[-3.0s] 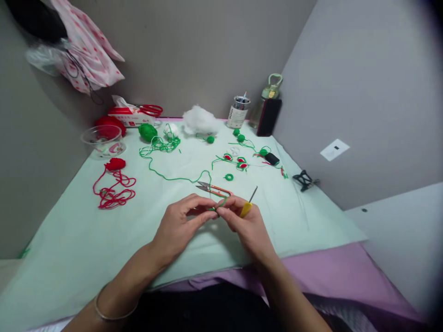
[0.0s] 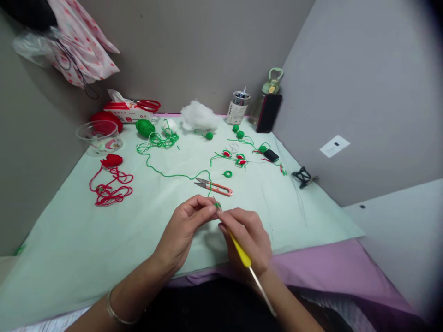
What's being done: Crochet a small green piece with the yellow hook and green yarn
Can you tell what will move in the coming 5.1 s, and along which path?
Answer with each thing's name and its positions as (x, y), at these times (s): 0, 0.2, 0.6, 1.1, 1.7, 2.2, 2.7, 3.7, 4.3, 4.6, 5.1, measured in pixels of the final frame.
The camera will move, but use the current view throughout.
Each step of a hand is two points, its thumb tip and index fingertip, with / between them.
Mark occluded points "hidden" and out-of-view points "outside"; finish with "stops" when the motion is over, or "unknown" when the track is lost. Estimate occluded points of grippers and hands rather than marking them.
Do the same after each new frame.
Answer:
yellow crochet hook: (240, 251) (263, 222) (254, 202) (258, 210) (261, 207) (268, 212) (264, 215) (261, 219) (266, 204) (259, 203) (262, 218)
small green yarn crochet piece: (217, 206) (217, 206) (219, 210) (222, 212) (226, 214) (232, 216) (229, 215) (226, 213) (243, 215) (237, 213) (226, 221)
left hand: (218, 205)/(214, 211) (218, 204)/(214, 211) (219, 206)/(218, 211) (227, 216)/(218, 219) (200, 185)/(215, 202) (219, 202)/(235, 196) (229, 211)/(233, 193) (230, 214)/(215, 178) (177, 168)/(174, 170) (189, 184)/(194, 176) (197, 182)/(214, 225)
right hand: (226, 227)/(217, 212) (239, 213)/(227, 209) (245, 199)/(234, 204) (238, 206)/(230, 204) (243, 204)/(236, 204) (249, 209)/(242, 210) (242, 211)/(234, 210) (237, 215)/(230, 213) (255, 204)/(248, 208) (246, 202)/(240, 207) (240, 215)/(233, 215)

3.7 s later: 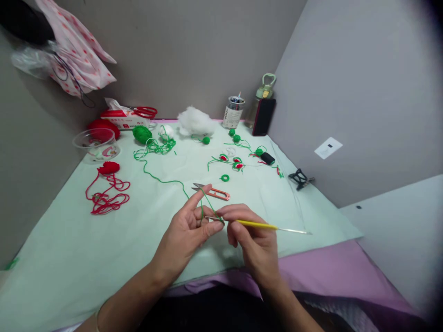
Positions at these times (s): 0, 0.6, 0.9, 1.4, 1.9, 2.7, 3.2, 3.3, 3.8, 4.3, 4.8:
yellow crochet hook: (255, 225) (260, 209) (253, 208) (256, 223) (260, 216) (257, 233) (257, 218) (255, 218) (255, 237) (255, 210) (256, 209)
small green yarn crochet piece: (221, 219) (237, 221) (232, 219) (221, 227) (223, 220) (222, 218) (219, 219) (219, 218) (220, 219) (219, 216) (219, 220)
left hand: (225, 220)/(210, 184) (172, 175)/(170, 177) (183, 191)/(189, 182) (191, 189)/(209, 232) (220, 217)/(225, 198) (223, 216)/(225, 200) (222, 217)/(223, 195) (219, 213)/(222, 195) (220, 214)/(222, 199) stops
right hand: (232, 222)/(224, 220) (249, 209)/(243, 214) (240, 208)/(234, 213) (235, 221)/(227, 221) (239, 214)/(233, 212) (234, 221)/(227, 213) (232, 213)/(224, 212) (232, 214)/(224, 212) (232, 221)/(224, 213) (236, 209)/(227, 209) (241, 208)/(232, 211)

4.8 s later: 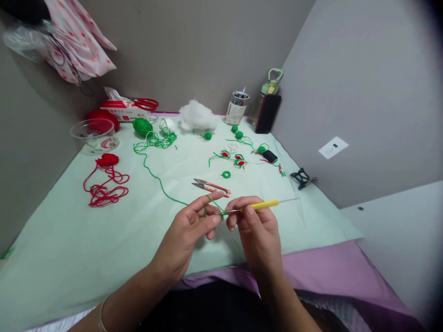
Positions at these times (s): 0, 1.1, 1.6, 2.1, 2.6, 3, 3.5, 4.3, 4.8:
yellow crochet hook: (262, 206) (268, 204) (270, 203) (272, 204) (273, 205) (273, 211) (271, 211) (270, 212) (265, 229)
left hand: (225, 212)/(225, 193) (225, 215)/(227, 197) (228, 221)/(227, 198) (228, 224)/(227, 197) (217, 204)/(226, 195) (233, 216)/(225, 185) (229, 217)/(224, 190) (229, 214)/(226, 189) (225, 209)/(231, 194)
right hand: (245, 204)/(235, 207) (253, 202)/(241, 206) (255, 201)/(245, 205) (257, 200)/(248, 204) (257, 202)/(247, 205) (251, 206)/(242, 208) (248, 207)/(238, 210) (246, 208)/(238, 208) (239, 216)/(230, 209)

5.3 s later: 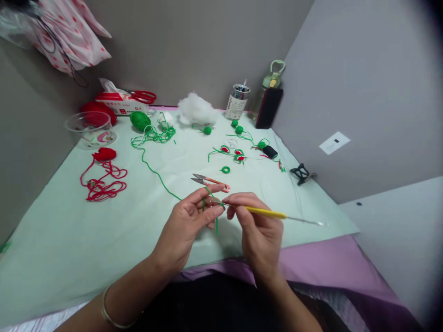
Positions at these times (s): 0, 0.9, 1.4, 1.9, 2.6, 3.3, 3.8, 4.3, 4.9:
yellow crochet hook: (264, 212) (262, 206) (278, 208) (268, 202) (239, 242) (261, 203) (264, 218) (259, 193) (271, 201)
small green yarn crochet piece: (222, 207) (224, 208) (215, 198) (223, 206) (220, 201) (223, 205) stops
left hand: (227, 205)/(226, 186) (227, 209)/(226, 186) (222, 200)/(222, 185) (226, 205)/(224, 181) (225, 200)/(226, 184) (214, 192)/(224, 187) (224, 206)/(220, 184) (222, 205)/(222, 186) (221, 206)/(223, 187)
right hand: (234, 208)/(226, 204) (239, 200)/(231, 198) (247, 202)/(237, 199) (245, 198)/(235, 198) (228, 212)/(218, 202) (238, 199)/(230, 196) (233, 205)/(225, 200) (248, 192)/(237, 198) (249, 201)/(234, 203)

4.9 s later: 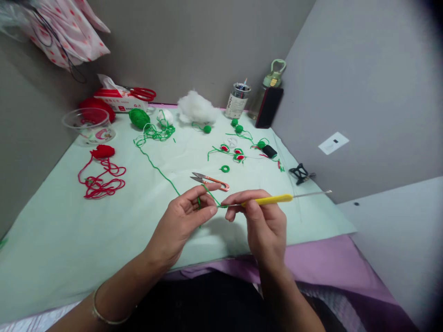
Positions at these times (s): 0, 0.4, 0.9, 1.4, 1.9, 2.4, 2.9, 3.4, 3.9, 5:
yellow crochet hook: (271, 199) (275, 207) (260, 242) (268, 206) (248, 237) (259, 208) (238, 251) (250, 244) (250, 197) (256, 199)
small green yarn crochet piece: (222, 206) (222, 205) (218, 209) (216, 202) (209, 211) (206, 209) (207, 208) (214, 210) stops
left hand: (220, 204)/(222, 185) (220, 204)/(221, 184) (220, 201)/(223, 184) (219, 204)/(220, 186) (212, 210)/(219, 194) (209, 212)/(211, 189) (211, 208)/(215, 191) (214, 208)/(213, 184) (212, 211)/(212, 189) (210, 208)/(211, 187)
right hand: (249, 199)/(234, 202) (246, 204)/(231, 203) (232, 219)/(221, 209) (242, 200)/(230, 201) (218, 216)/(208, 207) (236, 203)/(224, 204) (217, 221)/(206, 212) (220, 216)/(210, 208) (239, 197)/(229, 203) (241, 197)/(228, 203)

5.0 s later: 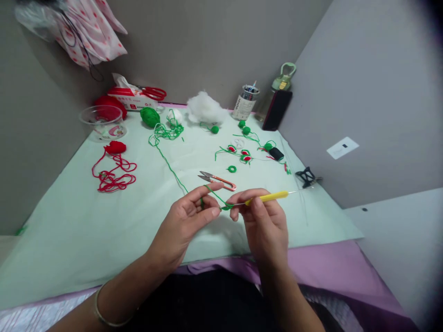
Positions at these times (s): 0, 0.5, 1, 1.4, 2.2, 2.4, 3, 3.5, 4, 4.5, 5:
yellow crochet hook: (269, 197) (277, 202) (273, 216) (276, 203) (279, 206) (274, 243) (281, 220) (269, 216) (283, 206) (243, 247) (250, 239)
left hand: (223, 205)/(223, 185) (222, 206)/(223, 183) (224, 206)/(224, 189) (225, 203)/(228, 187) (221, 207)/(224, 187) (218, 207)/(221, 184) (217, 201)/(221, 185) (223, 204)/(225, 190) (222, 201)/(224, 189) (228, 202)/(225, 182) (229, 204)/(218, 176)
right hand: (253, 195)/(241, 201) (255, 201)/(241, 202) (245, 205)/(235, 200) (256, 200)/(246, 199) (253, 205)/(240, 205) (239, 223)/(226, 217) (249, 211)/(239, 207) (240, 209)/(228, 207) (260, 201)/(248, 202) (227, 216)/(220, 204) (230, 211)/(224, 203)

